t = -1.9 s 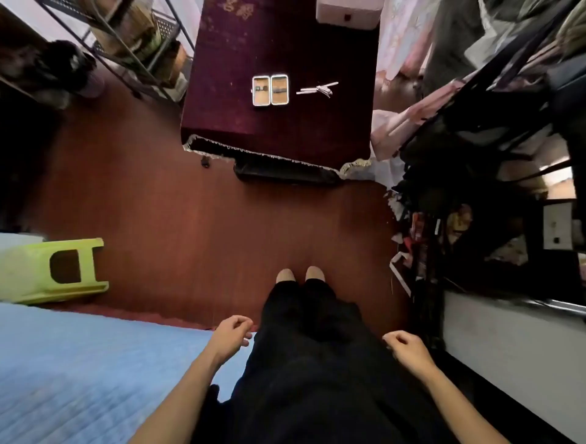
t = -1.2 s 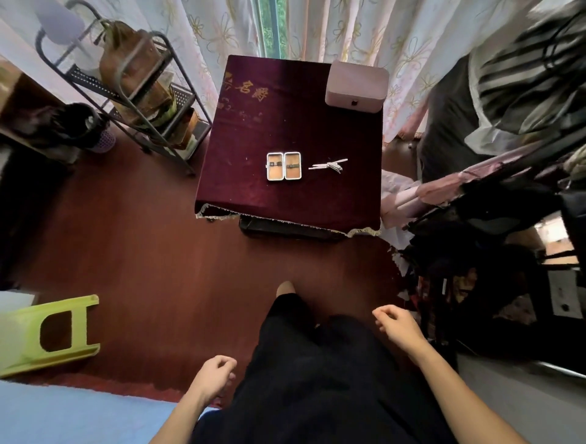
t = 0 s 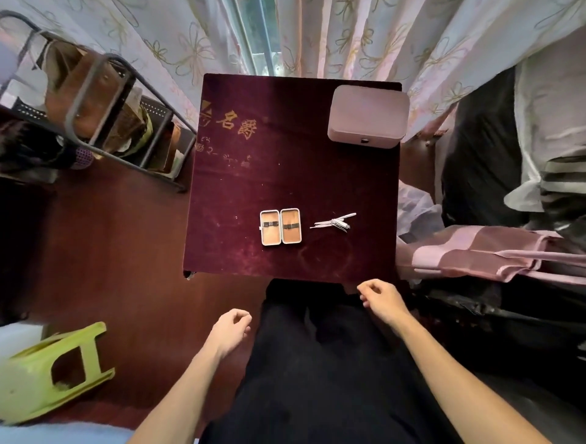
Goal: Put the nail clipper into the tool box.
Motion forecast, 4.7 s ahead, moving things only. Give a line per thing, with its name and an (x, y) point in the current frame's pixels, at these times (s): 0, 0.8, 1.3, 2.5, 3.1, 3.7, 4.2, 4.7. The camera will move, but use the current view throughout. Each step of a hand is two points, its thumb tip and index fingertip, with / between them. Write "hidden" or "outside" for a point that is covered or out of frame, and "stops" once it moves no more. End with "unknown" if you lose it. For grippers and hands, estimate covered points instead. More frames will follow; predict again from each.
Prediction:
thin metal ear pick: hidden (318, 228) (321, 227) (337, 219) (336, 219) (337, 221) (346, 220) (305, 239)
left hand: (247, 321)/(251, 324) (286, 241)/(255, 215) (294, 241)/(271, 215) (286, 234)/(272, 216) stops
right hand: (360, 290)/(357, 295) (318, 233)/(321, 221) (321, 228)/(323, 223) (340, 225)/(341, 212) (338, 227)/(341, 215) (339, 227)/(343, 220) (347, 228)/(346, 229) (307, 244)/(304, 247)

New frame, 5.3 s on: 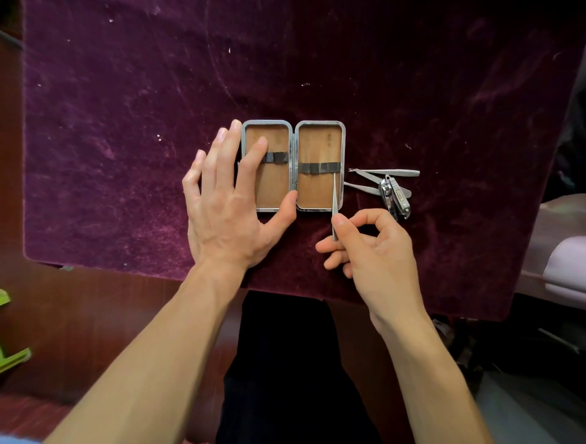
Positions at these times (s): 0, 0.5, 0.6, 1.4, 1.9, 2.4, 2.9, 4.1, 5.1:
thin metal ear pick: (335, 203) (333, 191) (334, 190) (333, 177) (334, 169) stops
fork-tipped metal cuticle tool: (386, 172) (386, 172) (386, 172) (386, 172) (386, 172) (386, 172) (386, 172) (387, 171) (387, 153)
right hand: (338, 215)/(344, 226) (336, 204)/(344, 218) (338, 202)/(343, 217) (336, 204)/(340, 222) (336, 193)/(338, 216) (340, 191)/(339, 216) (356, 196)/(354, 215) (409, 176)/(404, 162) (398, 171)/(397, 168)

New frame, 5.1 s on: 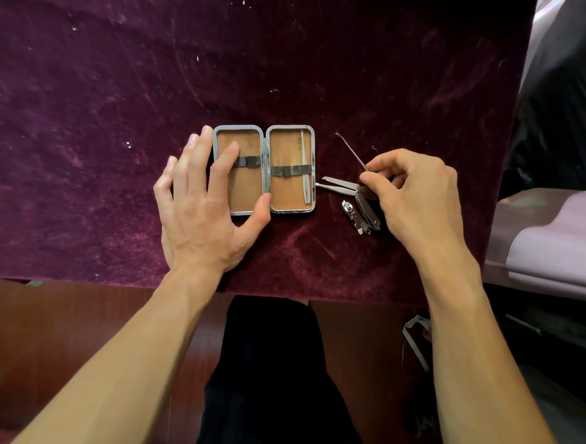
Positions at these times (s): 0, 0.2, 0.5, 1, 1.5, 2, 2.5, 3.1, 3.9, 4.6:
fork-tipped metal cuticle tool: (355, 155) (356, 154) (318, 181) (300, 206) (294, 207) (296, 190) (294, 169) stops
right hand: (366, 171)/(365, 169) (366, 170)/(368, 181) (317, 203)/(315, 233) (300, 221)/(299, 253) (297, 225)/(298, 258) (298, 203)/(297, 236) (299, 183)/(301, 233) (299, 187)/(302, 232) (310, 192)/(299, 228) (350, 223)/(374, 195)

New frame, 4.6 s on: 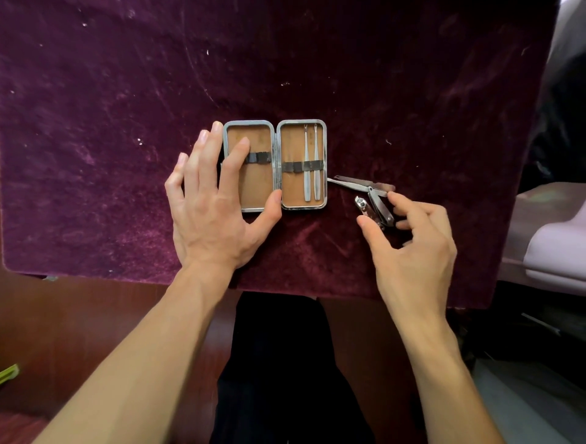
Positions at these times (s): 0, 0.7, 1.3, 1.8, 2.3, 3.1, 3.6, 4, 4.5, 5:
flat metal nail file knife: (365, 183) (365, 183) (362, 184) (373, 181) (311, 182) (300, 181) (298, 173) (299, 165) stops
right hand: (362, 220)/(388, 192) (395, 196)/(402, 174) (382, 194)/(378, 189) (394, 191)/(388, 186) (319, 206)/(312, 212) (305, 198)/(318, 225) (300, 203)/(321, 236) (301, 192)/(321, 228) (313, 183)/(327, 219) (375, 195)/(373, 186)

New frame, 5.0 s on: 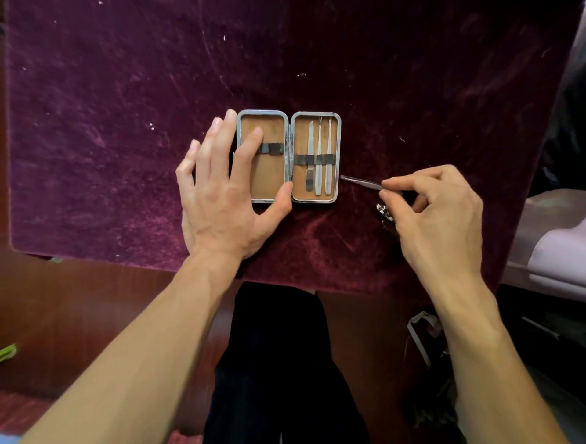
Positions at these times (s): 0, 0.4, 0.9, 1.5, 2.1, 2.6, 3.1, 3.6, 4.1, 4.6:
metal tweezers: (365, 183) (370, 180) (303, 198) (299, 168) (298, 150) (300, 157) stops
right hand: (385, 192)/(384, 182) (393, 188)/(389, 183) (308, 221)/(307, 217) (298, 188)/(330, 206) (308, 181)/(319, 147) (297, 185)/(297, 133) (297, 180)/(299, 128) (381, 240)/(407, 195) (297, 178)/(314, 127) (302, 180)/(309, 134)

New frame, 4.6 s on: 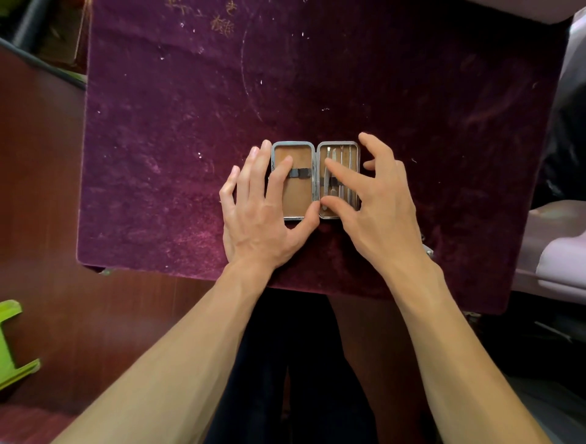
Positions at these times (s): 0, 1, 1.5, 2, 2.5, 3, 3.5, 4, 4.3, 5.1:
silver nail clipper: (428, 250) (409, 244) (409, 259) (391, 278) (354, 223) (330, 207) (309, 223) (302, 225) (296, 209) (281, 191)
left hand: (313, 200)/(282, 159) (305, 198)/(272, 158) (350, 268)/(345, 244) (370, 254)/(383, 281) (341, 238)/(346, 224) (320, 233)/(322, 214) (306, 243)/(304, 216) (295, 235)/(304, 227) (289, 229)/(295, 220) (282, 212)/(281, 203)
right hand: (327, 199)/(333, 159) (407, 248)/(411, 237) (396, 262)/(410, 242) (384, 280)/(385, 274) (369, 240)/(372, 225) (327, 216)/(321, 218) (314, 231)/(305, 237) (318, 210)/(322, 252) (324, 172)/(323, 189) (291, 159)/(290, 169)

